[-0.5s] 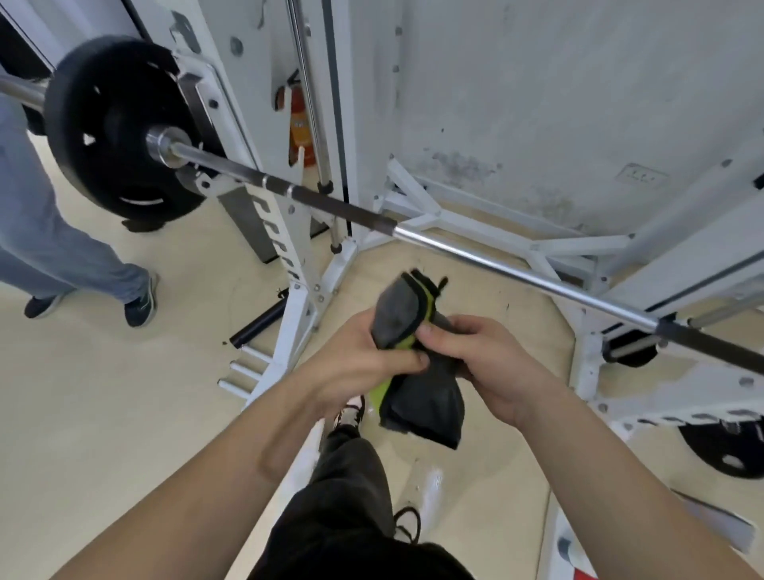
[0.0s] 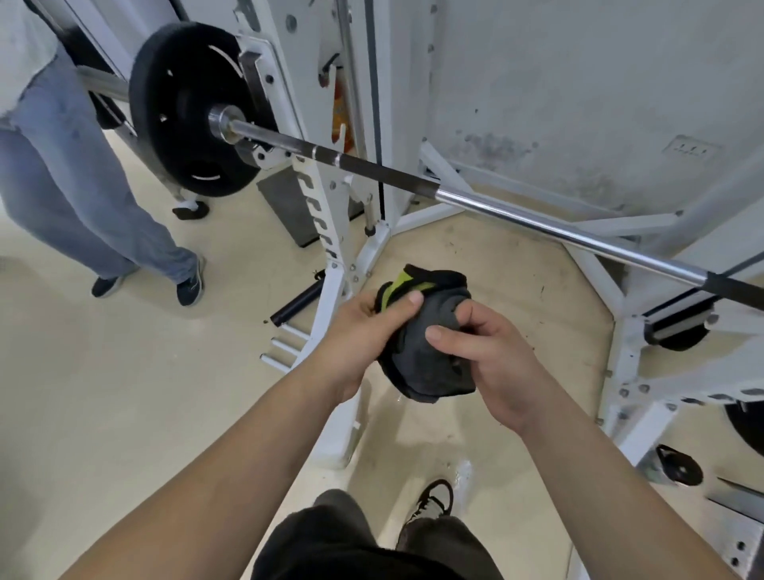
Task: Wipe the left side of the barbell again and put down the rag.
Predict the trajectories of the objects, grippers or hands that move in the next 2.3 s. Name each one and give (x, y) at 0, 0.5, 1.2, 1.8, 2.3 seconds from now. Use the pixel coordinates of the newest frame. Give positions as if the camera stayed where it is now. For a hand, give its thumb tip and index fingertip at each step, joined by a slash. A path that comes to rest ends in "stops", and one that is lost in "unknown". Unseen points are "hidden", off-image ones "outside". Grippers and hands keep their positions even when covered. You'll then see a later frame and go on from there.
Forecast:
gray and green rag: (424, 335) (258, 345) (305, 393) (311, 400) (311, 416)
left hand: (412, 292)/(411, 306) (234, 291)/(270, 311) (295, 375)/(299, 375) (308, 375)/(307, 375) (287, 408)/(297, 414)
right hand: (426, 334)/(446, 340) (279, 340)/(283, 339) (322, 377)/(319, 375) (330, 381)/(334, 382) (322, 439)/(316, 438)

